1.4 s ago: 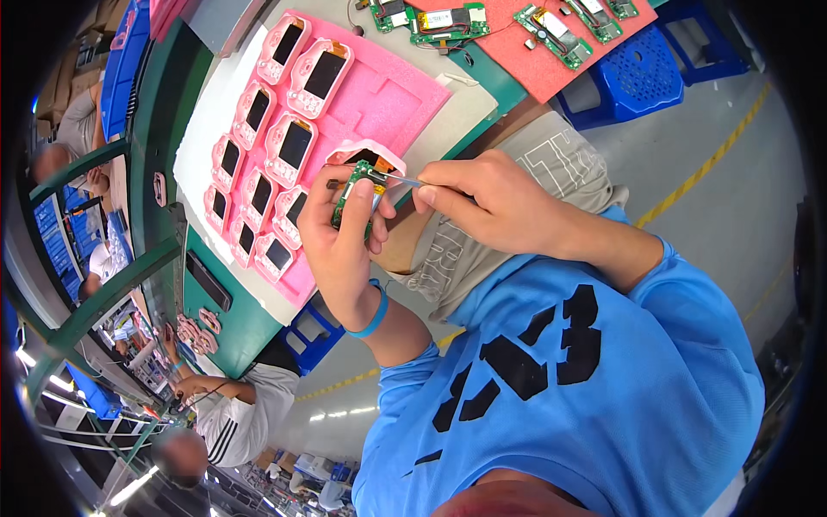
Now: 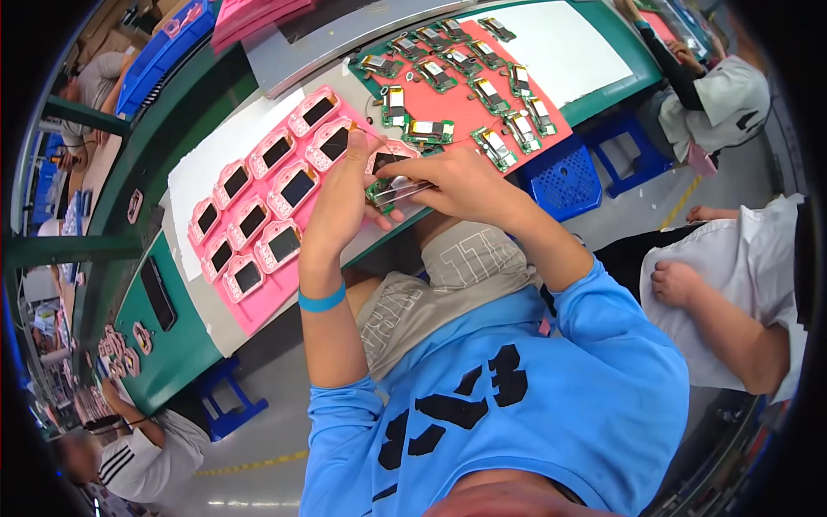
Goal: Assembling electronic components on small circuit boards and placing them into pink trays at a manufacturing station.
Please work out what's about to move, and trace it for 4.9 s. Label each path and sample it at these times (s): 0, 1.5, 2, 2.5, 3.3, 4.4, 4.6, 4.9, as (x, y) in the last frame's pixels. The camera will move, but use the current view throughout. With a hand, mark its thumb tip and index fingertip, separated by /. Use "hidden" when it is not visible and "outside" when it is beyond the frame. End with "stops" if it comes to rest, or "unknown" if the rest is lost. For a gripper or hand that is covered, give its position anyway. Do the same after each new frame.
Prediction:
metal tweezers: (413, 189) (411, 182) (409, 177) (406, 159) (360, 122) (204, 194) (184, 207) hidden
green circuit board with battery: (390, 191) (357, 175) (340, 171) (350, 173) (258, 157) (196, 74) (188, 62) (188, 62)
pink casing with screen: (392, 162) (393, 174) (390, 175) (405, 173) (354, 120) (179, 88) stops
left hand: (355, 133)/(394, 157) (399, 205)/(363, 160) (398, 201)/(362, 159) (401, 198)/(376, 167) (373, 191)/(364, 170) (369, 202)/(362, 187) (372, 205)/(362, 189) (366, 215)/(356, 197)
right hand: (411, 190)/(387, 169) (415, 183)/(399, 163) (408, 189)/(388, 167) (407, 184)/(403, 152) (361, 148)/(349, 113) (169, 192)/(182, 177) (210, 198)/(219, 193) (214, 213)/(221, 212)

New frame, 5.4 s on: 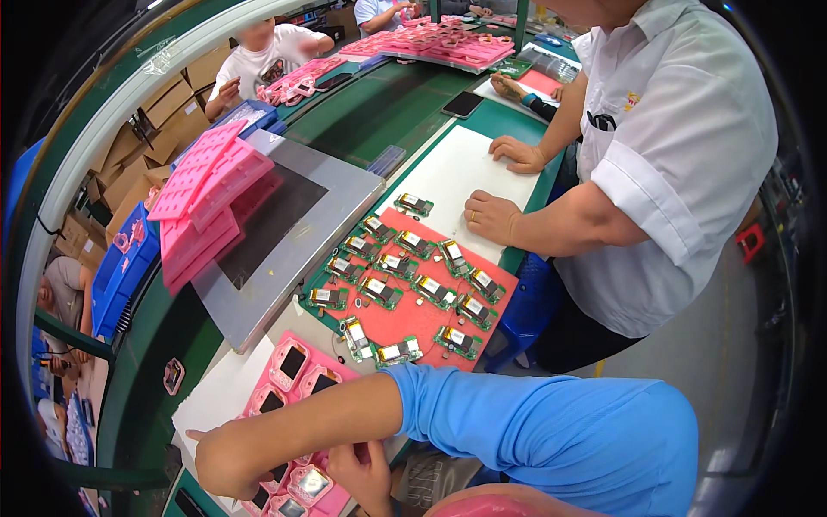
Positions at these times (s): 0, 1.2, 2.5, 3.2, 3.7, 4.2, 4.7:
right hand: (252, 479)/(255, 474) (247, 494)/(265, 490) (263, 511)/(265, 497) (248, 507)/(254, 494) (254, 493)/(263, 482) (249, 494)/(260, 483) (248, 499)/(260, 488)

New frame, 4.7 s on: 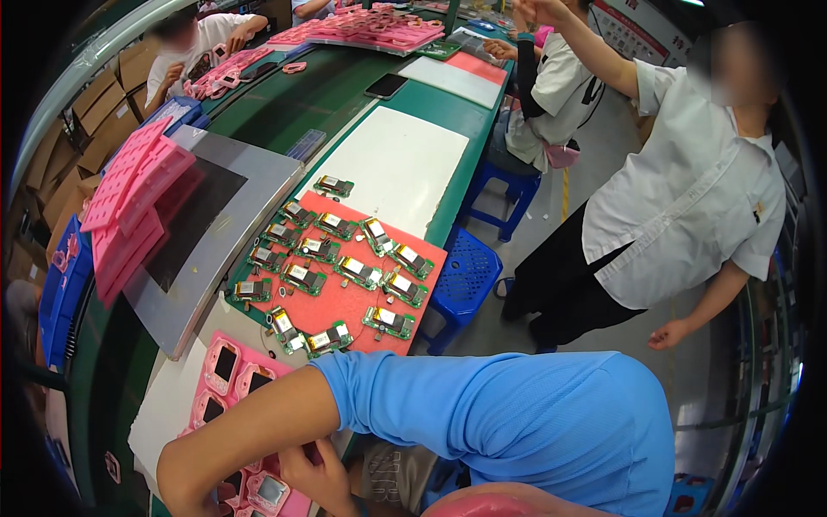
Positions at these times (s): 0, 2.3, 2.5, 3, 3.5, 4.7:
metal tweezers: hidden hidden hidden (324, 319) (329, 313) (343, 408)
green circuit board with battery: (327, 339) (327, 339) (327, 339) (320, 330) (328, 323) (325, 435)
left hand: (318, 437)/(298, 421) (317, 430)/(299, 424) (306, 428)/(287, 421) (313, 412)/(305, 404) (313, 411)/(306, 404) (344, 431)/(319, 404)
right hand: outside/(226, 504) outside/(215, 500) outside/(217, 497) (331, 334)/(321, 317) (334, 327)/(323, 309) (338, 421)/(329, 417)

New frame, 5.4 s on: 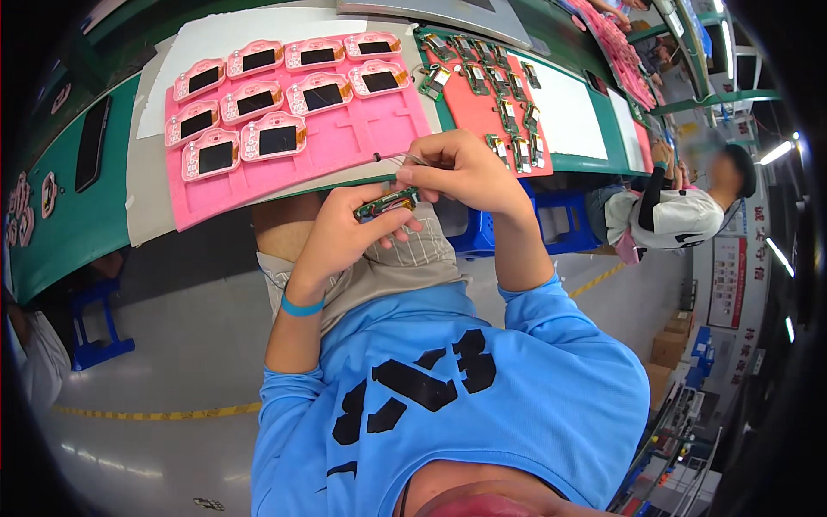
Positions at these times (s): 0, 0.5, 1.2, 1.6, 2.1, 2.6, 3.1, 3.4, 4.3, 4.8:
metal tweezers: (416, 164) hidden hidden hidden (424, 167) (394, 198) (387, 205) (392, 203) (377, 191) (373, 195)
green circuit board with battery: (385, 204) (388, 208) (321, 267) (317, 264) (343, 146) (337, 136) (334, 136) (336, 134) (332, 173) (332, 172)
pink casing with screen: (273, 138) (273, 138) (269, 142) (355, 152) (413, 145) stops
left hand: (404, 210)/(416, 208) (402, 210)/(415, 210) (335, 262)/(341, 268) (323, 260)/(332, 264) (367, 154)/(349, 143) (358, 148)/(343, 133) (352, 147)/(338, 129) (353, 148)/(341, 128) (342, 165)/(342, 155) (344, 168)/(345, 162)
right hand: (404, 176)/(403, 177) (391, 163)/(381, 160) (286, 155)/(285, 127) (354, 173)/(346, 136) (429, 178)/(408, 180) (390, 184)/(378, 209) (379, 185)/(376, 211) (384, 184)/(378, 210) (379, 198)/(374, 217) (379, 204)/(374, 212)

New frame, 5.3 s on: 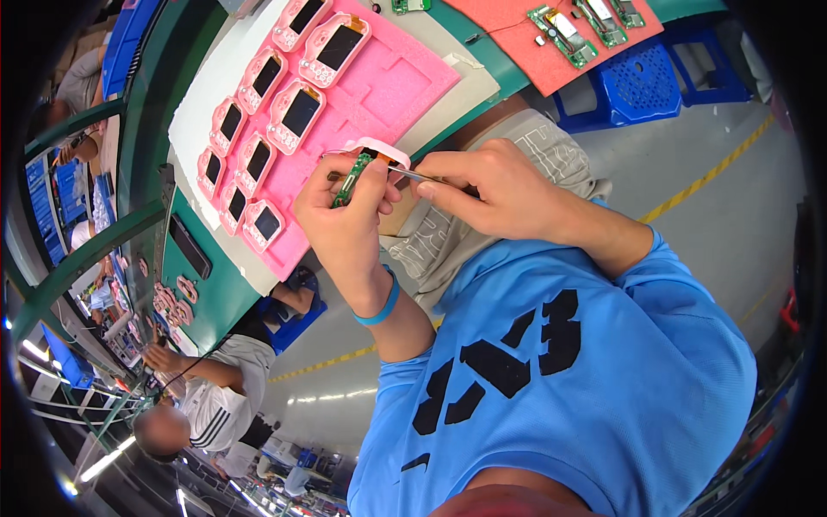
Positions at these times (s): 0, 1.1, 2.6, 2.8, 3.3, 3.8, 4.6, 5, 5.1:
metal tweezers: (420, 178) (398, 130) (188, 79) (227, 53) (365, 2) (545, 4) outside outside outside
green circuit board with battery: (355, 178) (366, 148) (148, 132) (180, 69) (139, 150) stops
pink casing with screen: (380, 159) (352, 141) (153, 125) (183, 67) (139, 150) stops
green circuit board with battery: (562, 35) (562, 35) (562, 35) (562, 35) (562, 35) (562, 38) (573, 50) (525, 63) (502, 79)
pink casing with screen: (265, 224) (265, 224) (265, 224) (265, 224) (263, 228) (358, 141) stops
left hand: (373, 158)/(367, 148) (399, 163)/(317, 119) (392, 157)/(331, 125) (400, 151)/(363, 119) (291, 242)/(280, 229) (378, 163)/(375, 153) (570, 95)/(546, 63) (532, 62)/(515, 65) (507, 72)/(500, 80)
right hand: (436, 188)/(436, 191) (418, 130)/(380, 115) (205, 87)/(188, 82) (209, 61)/(195, 49) outside (550, 31)/(547, 10) (562, 25)/(569, 29) (554, 22)/(554, 26) (534, 15)/(524, 8)

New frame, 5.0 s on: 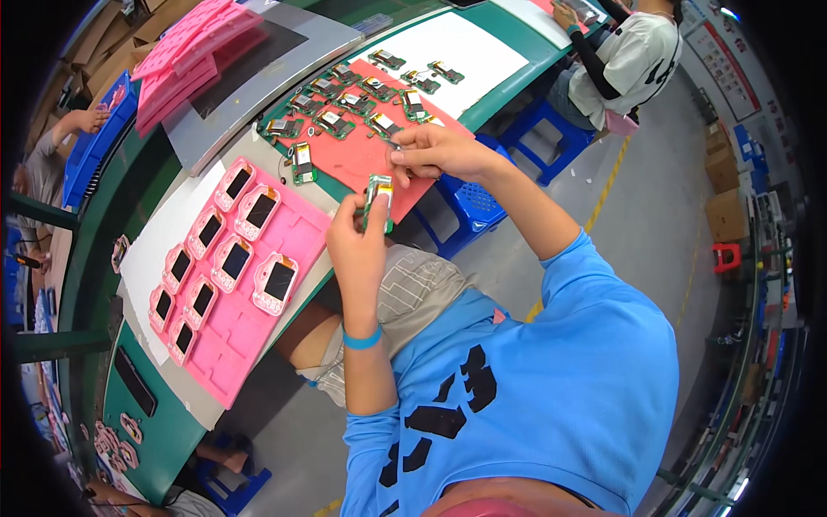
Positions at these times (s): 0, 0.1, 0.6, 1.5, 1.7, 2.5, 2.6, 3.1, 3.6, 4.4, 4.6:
metal tweezers: (398, 147) (388, 147) (367, 234) (336, 263) (340, 260) (320, 285) (321, 285) (323, 293) (311, 292) stops
green circuit board with battery: (377, 202) (363, 216) (349, 273) (265, 296) (265, 269) (259, 274) (259, 275) (258, 280) (273, 303) stops
left hand: (384, 200)/(375, 206) (368, 212)/(365, 219) (353, 275)/(354, 274) (276, 289)/(279, 295) (279, 265)/(276, 272) (279, 272)/(266, 264) (280, 272)/(266, 263) (277, 277)/(265, 268) (275, 300)/(271, 289) (281, 294)/(276, 290) (281, 293)/(275, 290)
right hand: (392, 167)/(394, 170) (381, 167)/(376, 163) (366, 261)/(367, 264) (341, 261)/(333, 281) (338, 258)/(333, 276) (313, 281)/(320, 297) (313, 282)/(321, 296) (312, 291)/(320, 303) (320, 296)/(319, 303) stops

